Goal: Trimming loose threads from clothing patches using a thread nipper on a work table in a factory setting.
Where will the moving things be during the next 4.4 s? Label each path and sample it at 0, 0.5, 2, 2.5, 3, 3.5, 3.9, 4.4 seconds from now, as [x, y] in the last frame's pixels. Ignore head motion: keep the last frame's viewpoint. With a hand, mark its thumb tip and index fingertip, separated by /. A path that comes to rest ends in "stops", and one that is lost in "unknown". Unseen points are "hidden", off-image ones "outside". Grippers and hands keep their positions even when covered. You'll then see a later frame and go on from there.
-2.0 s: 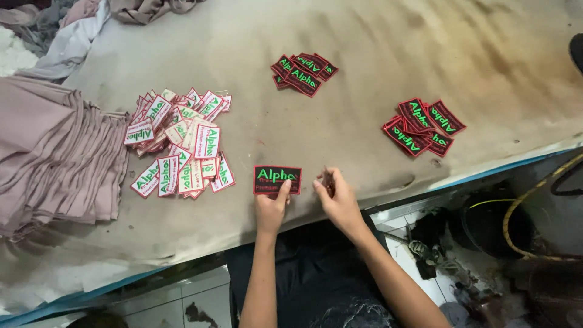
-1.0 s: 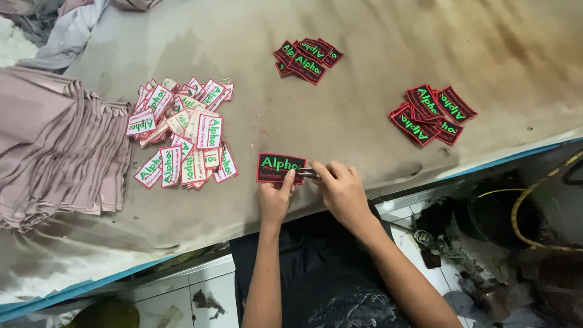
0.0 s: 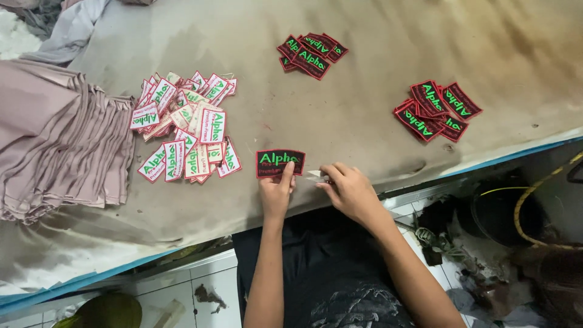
metal thread nipper: [320, 177] [318, 178] [315, 170] [314, 172] [313, 172] [307, 172] [320, 171] [316, 163]
right hand: [319, 184]/[320, 171] [316, 182]/[317, 177] [315, 176]/[318, 167] [316, 178]/[318, 167] [316, 180]/[317, 166] [311, 177]/[313, 169] [322, 173]/[327, 172] [318, 168]/[323, 159]

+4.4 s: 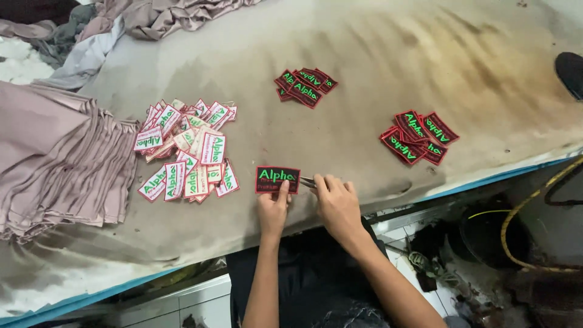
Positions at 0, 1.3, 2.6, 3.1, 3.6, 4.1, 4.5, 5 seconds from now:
metal thread nipper: [310, 183] [303, 184] [302, 185] [303, 185] [298, 188] [305, 185] stops
right hand: [312, 187]/[315, 179] [310, 189]/[309, 184] [306, 191]/[306, 183] [307, 190]/[305, 184] [304, 193]/[301, 188] [307, 191]/[311, 186] stops

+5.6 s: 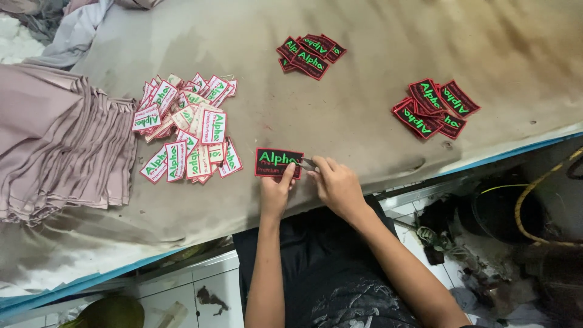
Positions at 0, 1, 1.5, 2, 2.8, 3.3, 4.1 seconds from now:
black Alpha patch with red border: [279, 163] [279, 165] [280, 165] [280, 166] [291, 163] stops

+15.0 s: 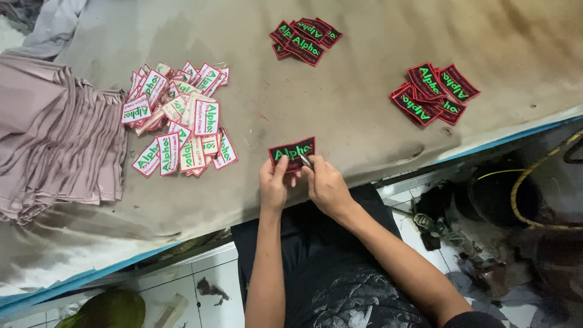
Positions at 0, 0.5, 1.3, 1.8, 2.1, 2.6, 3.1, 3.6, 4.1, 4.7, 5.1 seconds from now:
black Alpha patch with red border: [292, 154] [298, 152] [258, 147] [236, 87] [255, 24] stops
metal thread nipper: [306, 161] [304, 162] [328, 153] [335, 138] [350, 102] [359, 91] [239, 72] [256, 53] [255, 47] [233, 46] [233, 46]
black Alpha patch with red border: [426, 82] [426, 82] [426, 82] [426, 82] [426, 82] [341, 85] [215, 46] [216, 25] [219, 22] [206, 5] [210, 9]
left hand: [286, 154]/[294, 163] [286, 156]/[293, 156] [247, 158]/[248, 162] [227, 104]/[230, 107] [211, 98]/[205, 97] [223, 93]/[225, 94] [224, 81]/[229, 89] [223, 62]/[231, 65] [237, 58]/[232, 62] [217, 46]/[226, 53] [224, 48]/[230, 54]
right hand: [303, 168]/[305, 165] [300, 169]/[306, 160] [324, 160]/[329, 151] [332, 145]/[335, 136] [344, 97]/[355, 98] [354, 89]/[359, 95] [232, 71]/[231, 69] [246, 48]/[246, 43] [245, 44]/[249, 37] [237, 48]/[241, 44] [234, 48]/[239, 44]

